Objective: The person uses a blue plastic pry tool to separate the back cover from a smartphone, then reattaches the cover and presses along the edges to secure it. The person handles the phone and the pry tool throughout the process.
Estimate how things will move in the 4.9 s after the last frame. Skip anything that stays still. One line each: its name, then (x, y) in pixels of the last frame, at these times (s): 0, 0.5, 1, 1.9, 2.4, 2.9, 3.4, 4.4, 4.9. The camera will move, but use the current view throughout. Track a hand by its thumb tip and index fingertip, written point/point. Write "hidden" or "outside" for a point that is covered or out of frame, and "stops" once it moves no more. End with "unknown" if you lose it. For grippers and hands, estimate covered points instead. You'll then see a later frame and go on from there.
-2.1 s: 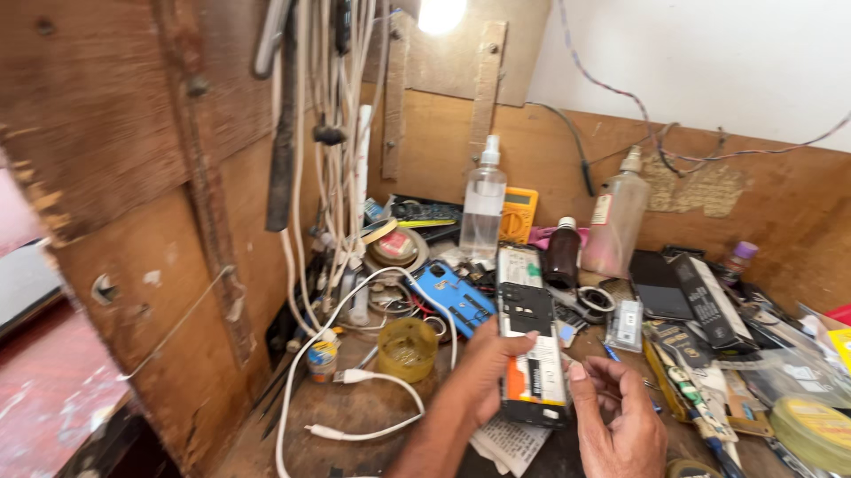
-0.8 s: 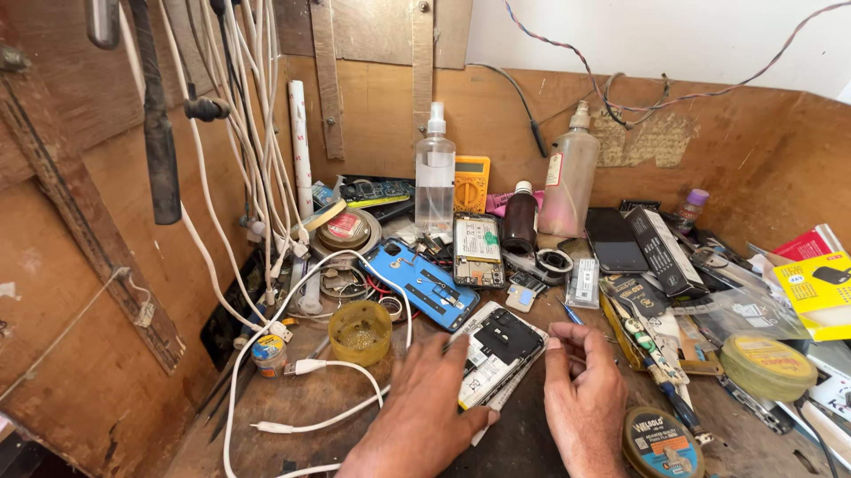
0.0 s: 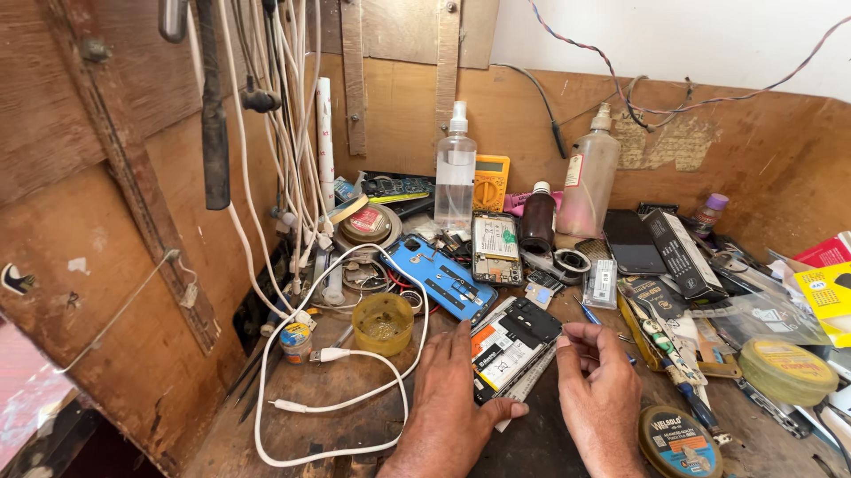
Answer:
black smartphone with exposed battery: (509, 348) (507, 346) (508, 341) (509, 348) (531, 316) (538, 312) (536, 316) (518, 309) (507, 306)
left hand: (522, 414)/(460, 321) (490, 411)/(438, 310) (501, 401)/(449, 306) (480, 340)/(483, 343) (495, 345)/(505, 329) (501, 348)/(512, 329) (517, 296)/(538, 305) (493, 298)/(508, 288) (483, 298)/(500, 288)
right hand: (563, 341)/(571, 334) (562, 341)/(571, 335) (564, 343)/(571, 337) (530, 351)/(544, 343) (571, 328)/(552, 338) (565, 335)/(549, 339) (563, 334)/(551, 340) (582, 329)/(574, 328) (619, 307)/(617, 305)

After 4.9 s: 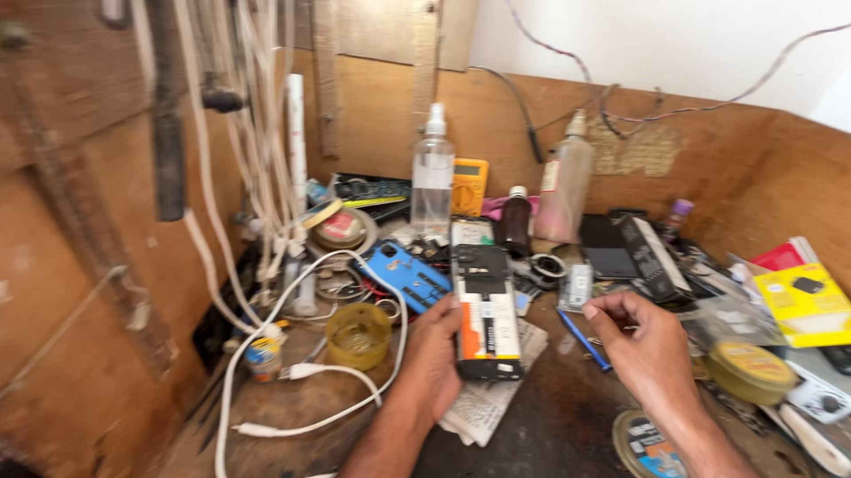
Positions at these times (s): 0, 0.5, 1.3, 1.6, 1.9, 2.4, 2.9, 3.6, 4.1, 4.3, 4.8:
thin blue pry tool / screwdriver: (582, 339) (582, 339) (582, 339) (582, 339) (582, 339) (582, 339) (582, 339) (572, 330) (570, 323) (573, 292) (571, 299)
left hand: (462, 305)/(478, 294) (452, 304)/(474, 298) (462, 299)/(482, 292) (472, 302)/(485, 291) (476, 302)/(492, 294) (476, 305)/(492, 297) (477, 302)/(491, 293) (487, 317)/(494, 300) (486, 316)/(493, 300) (488, 315)/(494, 297) (491, 337)/(492, 298)
right hand: (595, 312)/(593, 309) (548, 322)/(564, 322) (556, 316)/(559, 317) (534, 332)/(532, 334) (507, 352)/(507, 344) (496, 360)/(500, 347) (573, 315)/(572, 310) (589, 348)/(604, 340) (589, 338)/(603, 335) (600, 305)/(603, 302) (583, 293)/(582, 281)

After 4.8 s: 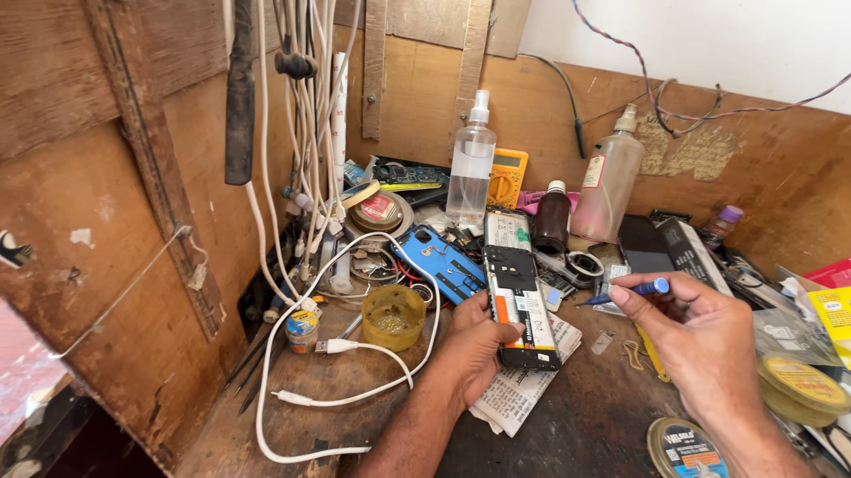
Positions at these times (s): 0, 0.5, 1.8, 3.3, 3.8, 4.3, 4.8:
thin blue pry tool / screwdriver: (628, 292) (581, 334) (561, 346) (556, 344) (549, 338) (567, 329) (568, 322)
right hand: (621, 293)/(620, 282) (588, 330)/(607, 296) (572, 339)/(590, 309) (562, 328)/(581, 311) (554, 331)/(563, 315) (548, 326)/(569, 314) (549, 327)/(571, 315)

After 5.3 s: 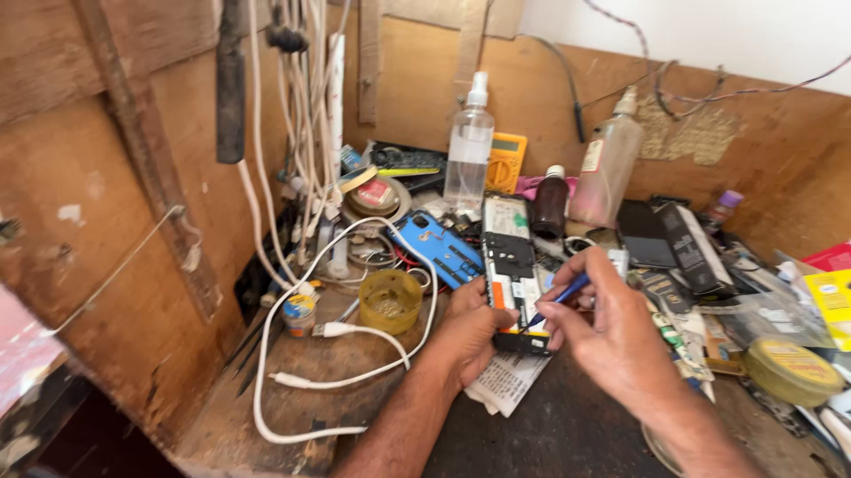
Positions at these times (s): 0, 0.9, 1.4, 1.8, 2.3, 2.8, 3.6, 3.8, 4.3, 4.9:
black smartphone with exposed battery: (516, 293) (514, 293) (515, 293) (516, 293) (501, 277) (496, 279) (501, 282) stops
thin blue pry tool / screwdriver: (557, 300) (556, 300) (557, 296) (560, 301) (668, 274) (664, 280) (619, 310) (613, 311) (623, 309) (595, 301)
left hand: (518, 318)/(521, 281) (516, 318)/(518, 280) (513, 319)/(518, 282) (515, 318)/(520, 282) (500, 298)/(503, 265) (493, 293)/(496, 264) (496, 294)/(501, 268) stops
right hand: (537, 304)/(552, 286) (537, 306)/(553, 284) (535, 305)/(556, 291) (544, 307)/(569, 295) (654, 266)/(681, 233) (649, 286)/(658, 289) (612, 319)/(616, 310) (616, 322)/(609, 306) (607, 317)/(623, 310) (584, 310)/(595, 306)

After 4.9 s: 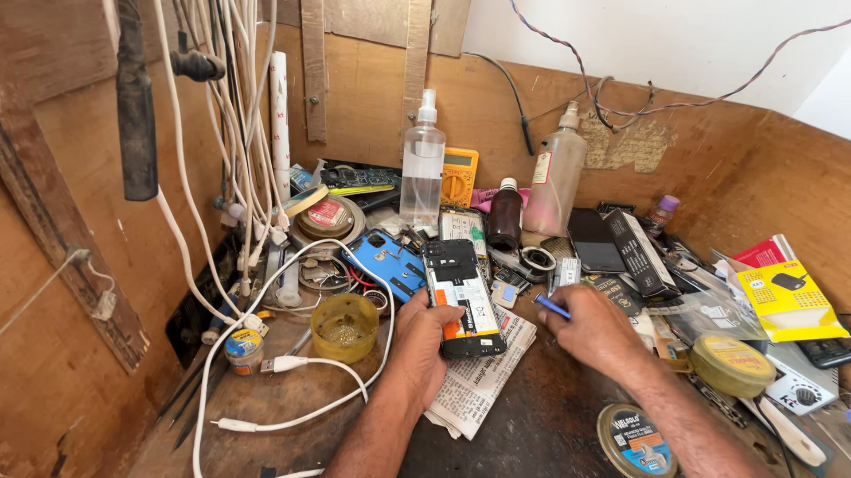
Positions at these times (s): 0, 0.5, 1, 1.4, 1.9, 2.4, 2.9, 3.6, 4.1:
thin blue pry tool / screwdriver: (555, 308) (570, 304) (561, 306) (561, 304) (523, 313) (516, 334) (510, 338) (515, 332) (550, 283)
left hand: (458, 310)/(463, 288) (459, 311)/(465, 287) (458, 310)/(463, 288) (465, 314)/(466, 292) (475, 317)/(475, 278) stops
right hand: (545, 318)/(555, 313) (552, 319)/(559, 313) (537, 318)/(560, 322) (547, 313)/(561, 321) (506, 322)/(511, 322) (493, 340)/(506, 339) (488, 343)/(499, 337) (488, 342)/(496, 337) (538, 297)/(527, 297)

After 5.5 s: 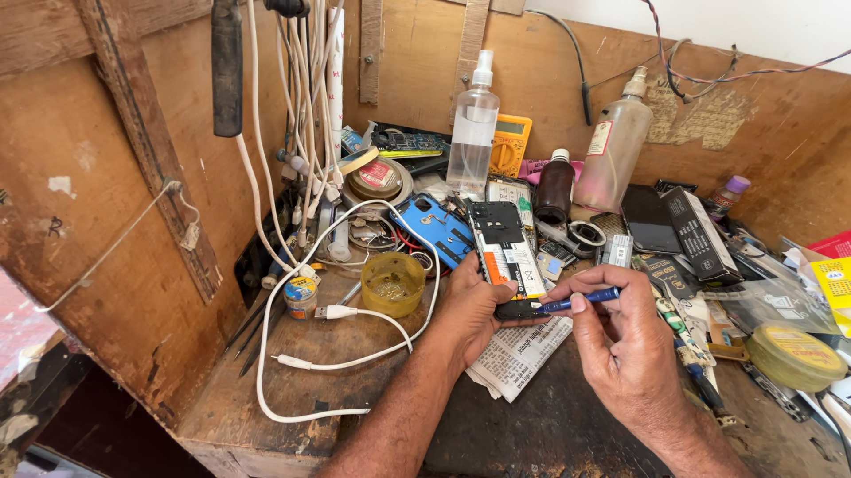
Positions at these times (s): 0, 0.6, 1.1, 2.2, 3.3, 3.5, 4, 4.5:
thin blue pry tool / screwdriver: (577, 300) (568, 288) (571, 281) (565, 281) (565, 283) (566, 285) (616, 290) (574, 294)
left hand: (513, 286)/(510, 249) (513, 288)/(512, 249) (510, 290)/(509, 253) (511, 288)/(510, 250) (511, 294)/(510, 252) (509, 291)/(506, 251) (502, 267)/(502, 253) (505, 271)/(503, 264)
right hand: (574, 303)/(583, 281) (550, 300)/(563, 282) (549, 294)/(572, 278) (541, 294)/(552, 274) (534, 287)/(566, 275) (536, 287)/(570, 278) (612, 295)/(620, 286) (588, 310)/(592, 297)

